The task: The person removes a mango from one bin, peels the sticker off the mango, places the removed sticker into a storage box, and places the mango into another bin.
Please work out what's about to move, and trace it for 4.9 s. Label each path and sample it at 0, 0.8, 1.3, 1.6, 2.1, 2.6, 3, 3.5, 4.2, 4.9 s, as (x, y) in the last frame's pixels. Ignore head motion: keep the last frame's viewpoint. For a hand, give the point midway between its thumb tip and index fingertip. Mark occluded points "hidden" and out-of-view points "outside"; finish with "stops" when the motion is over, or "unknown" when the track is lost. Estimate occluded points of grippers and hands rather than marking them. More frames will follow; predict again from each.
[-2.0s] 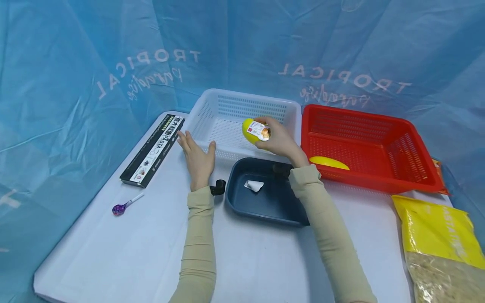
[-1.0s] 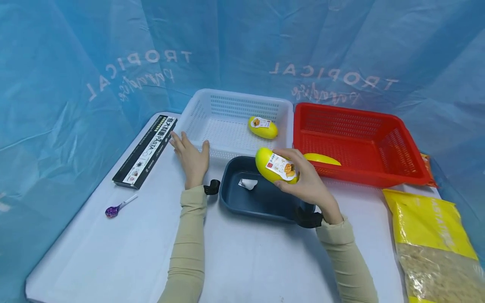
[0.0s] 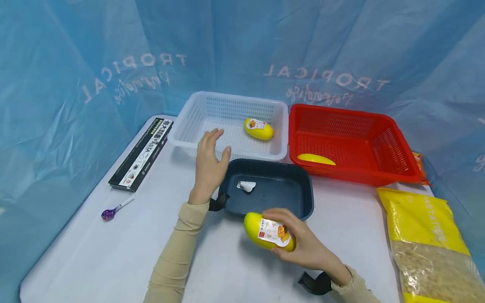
yellow mango: (270, 232) (270, 246) (276, 245) (276, 245) (275, 246) (274, 245) (268, 243) stops
white fruit sticker: (274, 232) (271, 245) (279, 246) (279, 246) (278, 248) (275, 245) (259, 203) (250, 188) (251, 190) hidden
left hand: (221, 140) (274, 212) (281, 233) (281, 233) (281, 237) (278, 232) (258, 188) (244, 176) (247, 182) (246, 184)
right hand: (262, 232) (262, 242) (264, 241) (265, 242) (264, 241) (266, 238) (262, 242) stops

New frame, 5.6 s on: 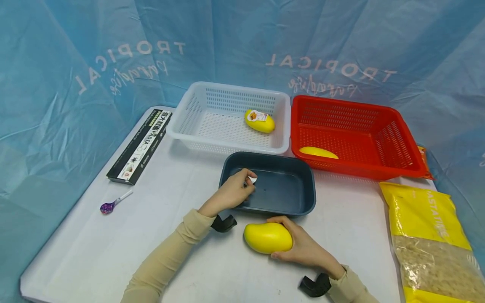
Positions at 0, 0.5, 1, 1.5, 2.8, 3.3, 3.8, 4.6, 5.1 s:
yellow mango: (268, 238) (268, 238) (268, 238) (267, 239) (274, 242) (274, 242) (274, 245) (269, 245) (288, 226)
left hand: (250, 182) (252, 180) (255, 177) (266, 183) (281, 223) (282, 234) (283, 241) (269, 244) (285, 225)
right hand: (263, 237) (263, 236) (262, 236) (262, 237) (324, 186) (361, 163) (387, 158) (386, 165) (385, 165)

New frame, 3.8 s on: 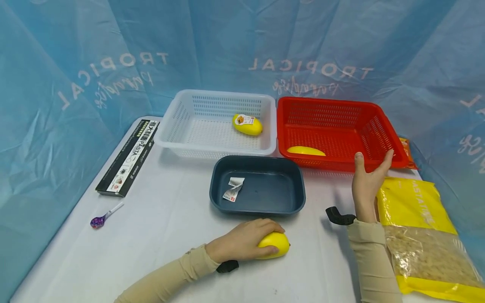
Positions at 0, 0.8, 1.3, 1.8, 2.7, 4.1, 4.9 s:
yellow mango: (268, 245) (263, 245) (279, 225) (289, 193) (304, 148) (311, 133) (316, 131)
left hand: (276, 240) (263, 244) (276, 224) (288, 193) (301, 150) (310, 129) (311, 125)

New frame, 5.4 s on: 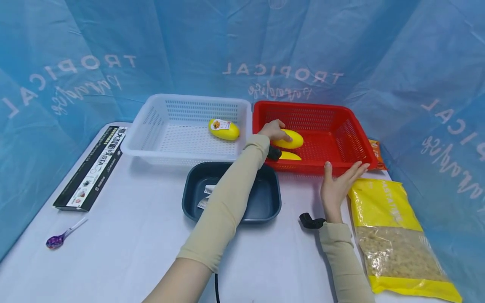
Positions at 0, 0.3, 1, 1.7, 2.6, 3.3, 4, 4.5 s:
left hand: (282, 134) (280, 139) (282, 135) (234, 135) (145, 139) (137, 144) (145, 142) (145, 140)
right hand: (339, 161) (339, 161) (339, 161) (338, 162) (338, 162) (313, 146) (268, 136) (236, 125)

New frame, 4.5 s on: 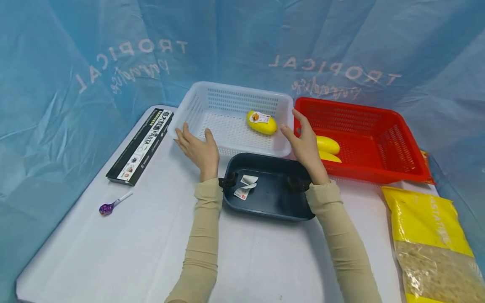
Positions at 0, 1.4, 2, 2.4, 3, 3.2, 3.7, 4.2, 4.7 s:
yellow mango: (261, 123) (261, 123) (261, 123) (261, 123) (260, 124) (259, 126) (257, 129) (256, 130) (253, 118)
right hand: (282, 120) (256, 103) (258, 103) (252, 109) (251, 118) (250, 122) (250, 127) (250, 128) (248, 116)

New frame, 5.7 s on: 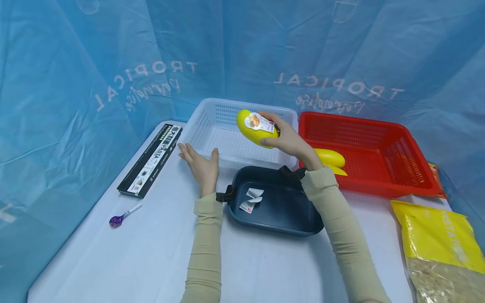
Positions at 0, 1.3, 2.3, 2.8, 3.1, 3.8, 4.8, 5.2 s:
yellow mango: (258, 129) (280, 180) (285, 206) (281, 228) (275, 242) (271, 259) (275, 260) (275, 259)
right hand: (254, 128) (276, 182) (281, 206) (277, 228) (272, 242) (265, 257) (269, 252) (270, 252)

